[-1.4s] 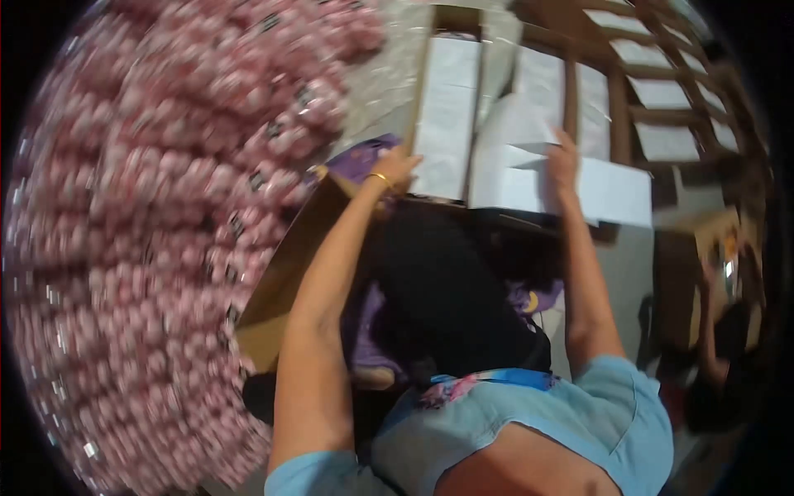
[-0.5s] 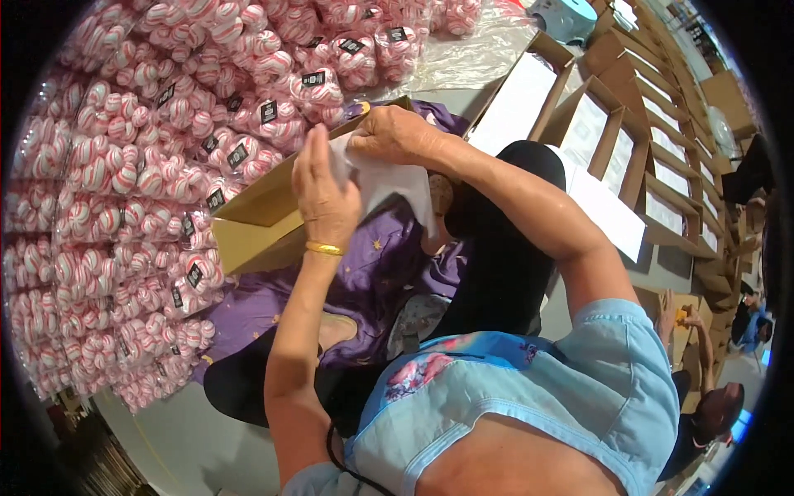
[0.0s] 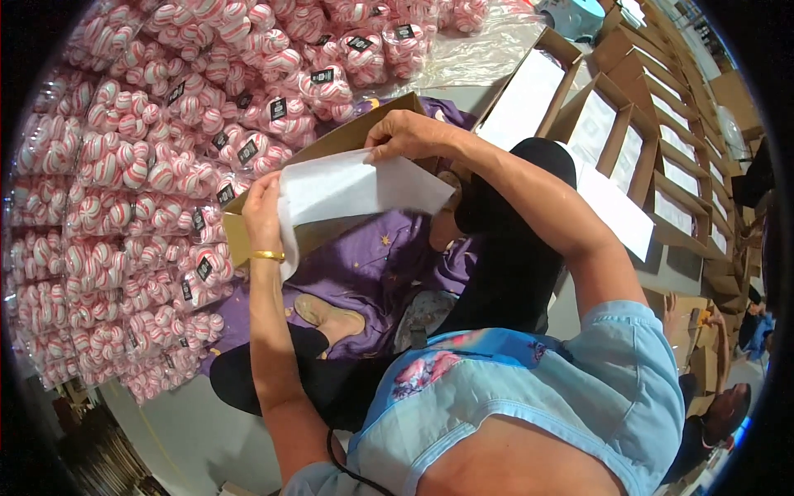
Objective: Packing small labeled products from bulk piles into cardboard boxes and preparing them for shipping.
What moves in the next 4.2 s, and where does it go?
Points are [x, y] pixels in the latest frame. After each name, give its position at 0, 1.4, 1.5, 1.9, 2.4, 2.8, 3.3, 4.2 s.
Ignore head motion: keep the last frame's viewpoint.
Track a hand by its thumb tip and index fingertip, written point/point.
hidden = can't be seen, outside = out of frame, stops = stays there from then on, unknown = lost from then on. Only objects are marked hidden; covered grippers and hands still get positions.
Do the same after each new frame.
white paper sheet: [354, 188] [311, 199] [311, 205] [333, 203] [324, 182] [343, 196] [353, 195] [302, 215]
left hand: [276, 184]/[282, 173] [288, 210]/[265, 187] [278, 229]/[271, 218] [283, 229]/[283, 227] [259, 212]/[257, 210] [278, 225]/[280, 222] [303, 217]/[299, 222] [280, 110]/[253, 106]
right hand: [373, 161]/[373, 157] [340, 168]/[344, 161] [333, 154]/[336, 150] [376, 127]/[386, 135] [380, 137]/[387, 139] [396, 150]/[401, 150] [396, 161]/[399, 159] [313, 72]/[334, 50]

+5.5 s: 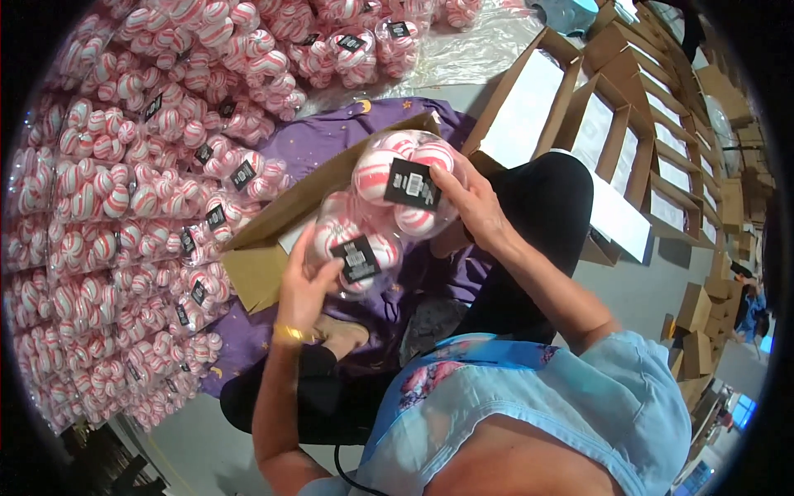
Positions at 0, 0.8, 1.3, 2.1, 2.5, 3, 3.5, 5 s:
long open cardboard box: [316, 211] [316, 211] [316, 211] [316, 211] [316, 211] [316, 211] [316, 211] [285, 307]
clear tube of striped balls: [407, 184] [398, 164] [313, 285] stops
clear tube of striped balls: [355, 246] [327, 202] stops
clear tube of striped balls: [252, 175] [252, 175] [257, 167] [256, 168] [251, 142] [316, 132] stops
clear tube of striped balls: [217, 213] [217, 213] [232, 206] [228, 198] [218, 229] [240, 198] [233, 255] [252, 346]
left hand: [338, 265]/[313, 229] [289, 193]/[295, 198] [220, 210]/[234, 217] [232, 217]/[235, 230] [199, 244]/[194, 252] [226, 200]/[233, 199] [196, 284]/[198, 270] [238, 367]/[240, 362]
right hand: [434, 170]/[430, 152] [368, 139]/[373, 119] [248, 135]/[263, 162] [247, 145]/[262, 143] [243, 133]/[245, 113] [224, 176]/[224, 173] [234, 306]/[232, 241] [332, 254]/[355, 235]

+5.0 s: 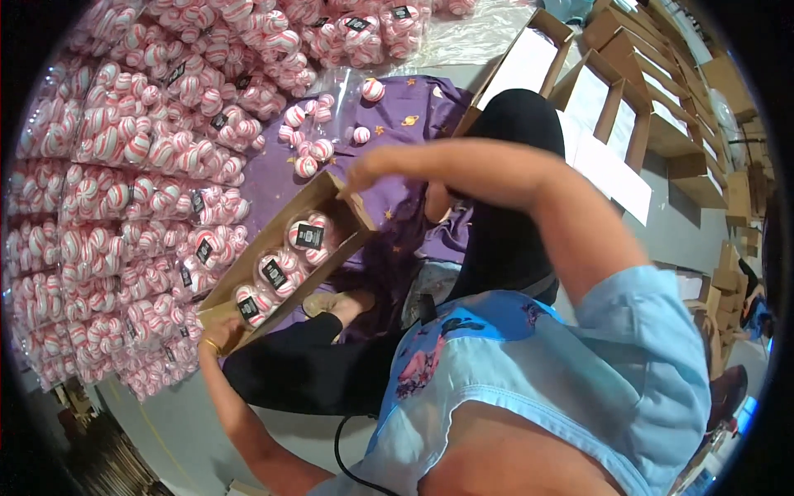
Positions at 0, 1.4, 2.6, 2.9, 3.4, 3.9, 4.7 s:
long open cardboard box: [288, 263] [320, 254] stops
large red-and-white striped ball: [372, 89] [372, 89] [381, 89] [349, 66] [399, 106] [393, 98] [393, 98]
large red-and-white striped ball: [305, 165] [311, 158] [301, 183] stops
small red-and-white striped ball: [361, 135] [361, 135] [361, 135] [361, 135] [361, 135] [377, 128] hidden
small red-and-white striped ball: hidden [307, 120] [307, 120] [307, 120] [307, 120] [310, 88] [312, 95]
left hand: [236, 325]/[238, 322] [319, 156]/[310, 142] [328, 134]/[329, 108] [331, 136]/[333, 113] [295, 118]/[293, 113] [319, 102]/[309, 92] [314, 113]/[316, 103]
right hand: [337, 204]/[361, 190] [360, 60]/[360, 67] [376, 94]/[387, 86] [362, 58]/[355, 65] [398, 114]/[414, 101] [388, 157]/[384, 135] [328, 103]/[324, 94]

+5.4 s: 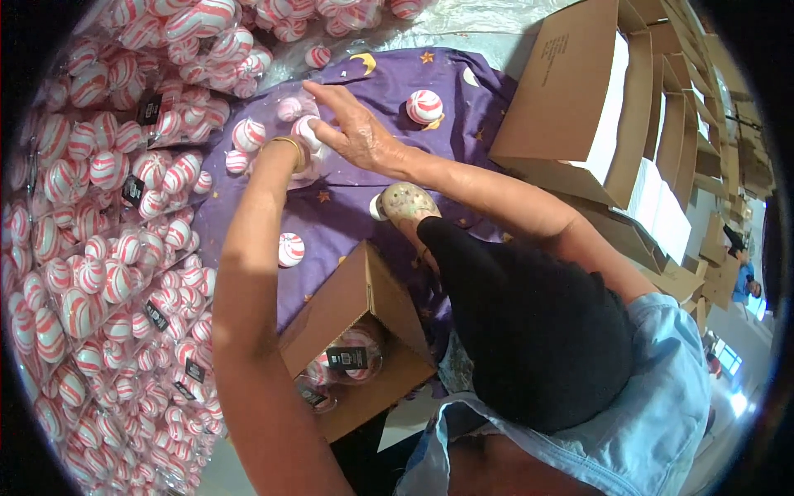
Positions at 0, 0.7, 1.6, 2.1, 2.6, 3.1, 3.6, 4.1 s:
clear tube of striped balls: [298, 136] [309, 134] [293, 133] [286, 146] [288, 141] [287, 149] [286, 133] [286, 133]
large red-and-white striped ball: [424, 107] [424, 107] [278, 140] [286, 150] [295, 160] stops
small red-and-white striped ball: [260, 168] [260, 168] [260, 168] [260, 168] [270, 199] [281, 121] hidden hidden
small red-and-white striped ball: hidden hidden hidden hidden [257, 170] [257, 170] [257, 170] [193, 133]
left hand: [306, 164]/[304, 146] [309, 138]/[302, 123] [298, 151]/[258, 106] [310, 169]/[293, 151] [284, 200]/[264, 189] [285, 134]/[273, 101] [252, 183]/[237, 169] [206, 132]/[180, 128]
right hand: [315, 128]/[309, 86] [316, 121]/[305, 92] [290, 184]/[270, 97] [297, 135]/[301, 99] [301, 135]/[304, 103] [299, 138]/[280, 106] [318, 112]/[305, 87] [323, 117]/[315, 87]

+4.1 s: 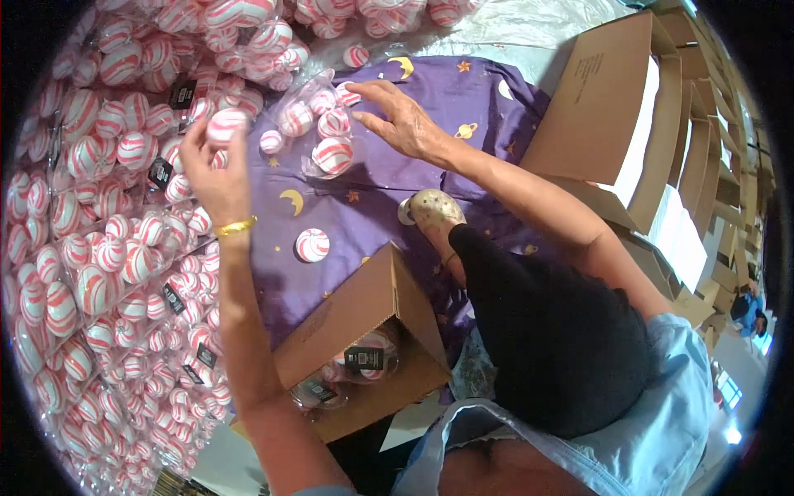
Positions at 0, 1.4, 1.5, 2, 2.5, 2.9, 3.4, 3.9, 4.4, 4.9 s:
clear tube of striped balls: [323, 130] [323, 130] [336, 145] [312, 139] [318, 142] [321, 133] [326, 138] [324, 135] [324, 134] [317, 137]
large red-and-white striped ball: [295, 119] [319, 111] [319, 110] [311, 134] stops
small red-and-white striped ball: [272, 141] [272, 141] [272, 141] [272, 141] [238, 148] [293, 152] [302, 134] [306, 125] hidden hidden
left hand: [240, 128]/[212, 121] [336, 114]/[293, 100] [337, 112]/[302, 99] [251, 171]/[240, 157] [258, 146]/[233, 134] [298, 156]/[288, 118] [312, 166]/[306, 156] [340, 160]/[333, 150] [275, 170]/[271, 151] [327, 148]/[305, 117]
right hand: [358, 122]/[351, 91] [363, 106]/[358, 79] [357, 122]/[346, 94] [333, 190]/[313, 177] [333, 149]/[317, 130] [331, 135]/[320, 120] [319, 124]/[307, 110] [330, 110]/[318, 99] [344, 111]/[332, 92] [322, 165]/[317, 104]

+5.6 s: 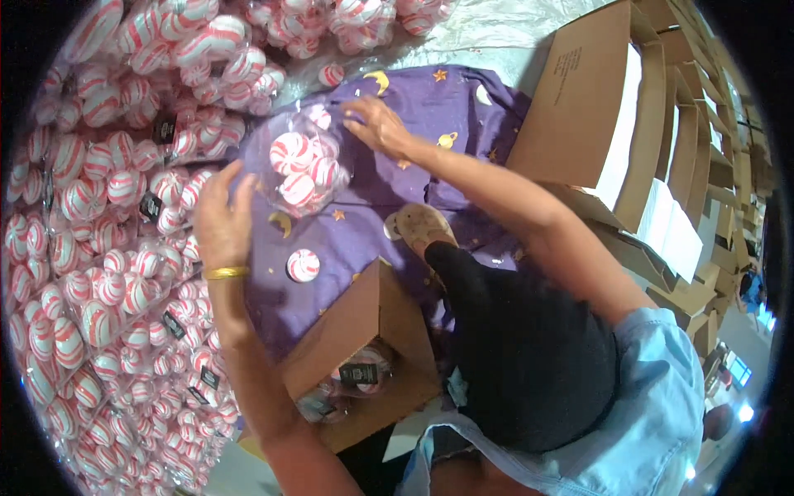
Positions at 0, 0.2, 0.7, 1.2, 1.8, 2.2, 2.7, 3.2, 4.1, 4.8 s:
clear tube of striped balls: [300, 164] [300, 164] [300, 164] [300, 164] [300, 164] [300, 164] [298, 164] [302, 162] [293, 160] [282, 160]
large red-and-white striped ball: [303, 265] [303, 265] [324, 265] [325, 262] [325, 263] [326, 263] [288, 260] [307, 174] [298, 174] [288, 171]
small red-and-white striped ball: [319, 117] [313, 119] [322, 117] [284, 128] hidden hidden hidden hidden hidden hidden
small red-and-white striped ball: [331, 74] [331, 74] [331, 74] [331, 74] [322, 81] [254, 126] hidden hidden hidden hidden
left hand: [250, 182]/[236, 168] [284, 266]/[263, 242] [335, 277]/[318, 240] [339, 273]/[319, 242] [343, 272]/[317, 241] [342, 271]/[318, 240] [305, 274]/[284, 240] [315, 200]/[293, 143] [314, 181]/[285, 151] [290, 192]/[275, 151]
right hand: [347, 127]/[344, 107] [321, 137]/[307, 112] [322, 134]/[321, 109] [299, 143]/[290, 113] [324, 98]/[316, 83] [261, 150]/[251, 103] [308, 141]/[293, 122] [309, 132]/[289, 119] [323, 151]/[300, 121] [298, 173]/[300, 136]

